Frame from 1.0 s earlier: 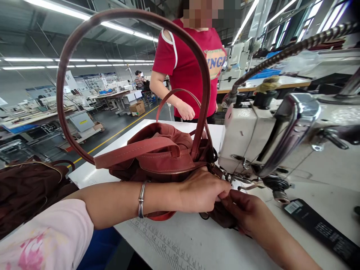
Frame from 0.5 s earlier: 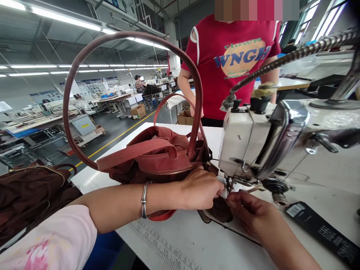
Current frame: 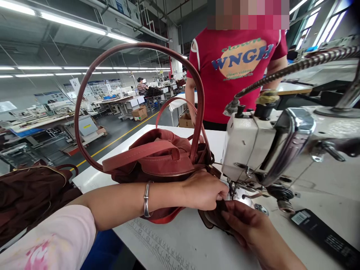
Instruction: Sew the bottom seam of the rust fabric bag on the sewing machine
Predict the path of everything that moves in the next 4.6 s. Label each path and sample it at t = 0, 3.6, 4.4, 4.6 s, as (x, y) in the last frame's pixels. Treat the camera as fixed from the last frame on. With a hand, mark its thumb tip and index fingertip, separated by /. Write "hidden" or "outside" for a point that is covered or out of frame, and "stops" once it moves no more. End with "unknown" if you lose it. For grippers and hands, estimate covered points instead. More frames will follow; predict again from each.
rust fabric bag with handles: (167, 164) (173, 161) (181, 155) (184, 153)
left hand: (217, 196)/(219, 201) (220, 205)/(217, 205) (223, 197)/(227, 199) (224, 194)/(229, 196)

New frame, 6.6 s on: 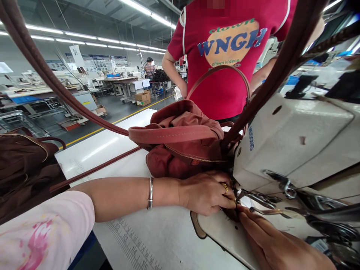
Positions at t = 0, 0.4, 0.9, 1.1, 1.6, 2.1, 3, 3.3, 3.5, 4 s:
rust fabric bag with handles: (184, 144) (185, 143) (184, 143) (184, 143) (185, 144) (185, 144) (183, 140) (179, 140) (177, 140) (175, 148)
left hand: (222, 202)/(233, 209) (222, 200)/(234, 208) (222, 202)/(233, 209) (223, 202)/(233, 209) (226, 202)/(235, 209) (224, 201)/(234, 209) (189, 173)/(200, 173) (200, 173)/(204, 173) (205, 173)/(212, 172) (181, 178)/(188, 179)
right hand: (258, 229)/(237, 214) (260, 232)/(239, 214) (260, 232)/(240, 214) (263, 235)/(241, 217) (263, 232)/(242, 218) (264, 226)/(243, 213) (257, 264)/(224, 227) (225, 213)/(218, 197) (208, 194)/(214, 192) (226, 222)/(214, 216)

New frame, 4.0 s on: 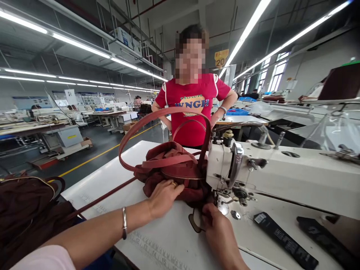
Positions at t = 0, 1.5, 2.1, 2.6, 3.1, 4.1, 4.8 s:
left hand: (178, 189)/(183, 189) (201, 207)/(209, 210) (202, 212)/(209, 214) (206, 211)/(203, 214) (208, 216)/(204, 213) (213, 209)/(208, 210) (214, 213)/(211, 212)
right hand: (209, 214)/(202, 211) (212, 224)/(206, 212) (226, 250)/(205, 222) (235, 238)/(213, 216) (225, 219)/(212, 210) (199, 228)/(190, 211) (229, 222)/(213, 211)

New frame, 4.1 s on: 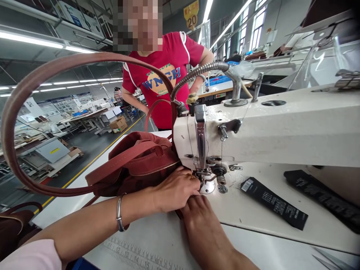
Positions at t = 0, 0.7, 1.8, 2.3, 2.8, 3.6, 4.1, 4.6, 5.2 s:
rust fabric bag with handles: (139, 167) (138, 167) (140, 169) (143, 166) (142, 167) (143, 167) (146, 169) (148, 164) (149, 163)
left hand: (198, 193)/(192, 196) (199, 197)/(196, 197) (197, 196)/(196, 197) (190, 193)/(191, 195) (198, 196)/(193, 191) (197, 195)/(192, 192) (190, 199)/(191, 204) (175, 196)/(183, 186) (189, 194)/(190, 193)
right hand: (187, 216)/(177, 200) (217, 201)/(200, 193) (211, 199)/(199, 204) (206, 194)/(194, 197) (200, 194)/(188, 193) (208, 199)/(191, 193) (201, 195)/(195, 195) (200, 195)/(198, 198) (204, 195)/(193, 192)

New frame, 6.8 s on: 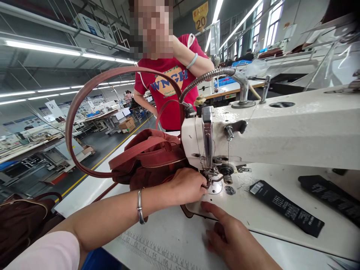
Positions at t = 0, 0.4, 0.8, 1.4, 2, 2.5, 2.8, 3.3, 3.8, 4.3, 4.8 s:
rust fabric bag with handles: (152, 160) (150, 161) (151, 161) (149, 161) (149, 160) (150, 160) (151, 160) (151, 164) (153, 168) stops
left hand: (207, 190)/(203, 191) (204, 187)/(203, 188) (204, 183)/(200, 188) (201, 187)/(200, 188) (201, 187)/(203, 185) (200, 187)/(203, 189) (199, 188)/(203, 190) (200, 204)/(201, 202) (202, 205)/(204, 206) (197, 205)/(202, 208) (199, 196)/(202, 203)
right hand: (214, 231)/(199, 206) (210, 224)/(194, 199) (203, 229)/(191, 199) (205, 226)/(197, 194) (178, 206)/(176, 200) (194, 203)/(196, 187) (193, 205)/(195, 187) (197, 224)/(187, 207) (219, 203)/(207, 200) (219, 205)/(209, 207) (215, 209)/(203, 206)

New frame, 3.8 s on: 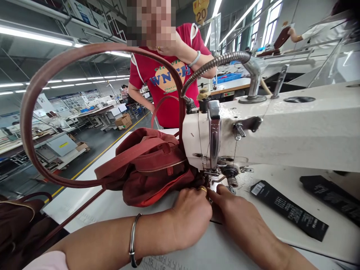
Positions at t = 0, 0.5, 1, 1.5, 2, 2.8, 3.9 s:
left hand: (201, 206)/(203, 207) (197, 207)/(201, 209) (199, 197)/(202, 204) (196, 201)/(199, 200) (197, 200)/(200, 201) unknown
right hand: (219, 204)/(207, 201) (219, 206)/(209, 208) (215, 210)/(202, 207) (218, 209)/(202, 204) (219, 206)/(200, 200) (225, 211)/(203, 200) (222, 213)/(201, 200)

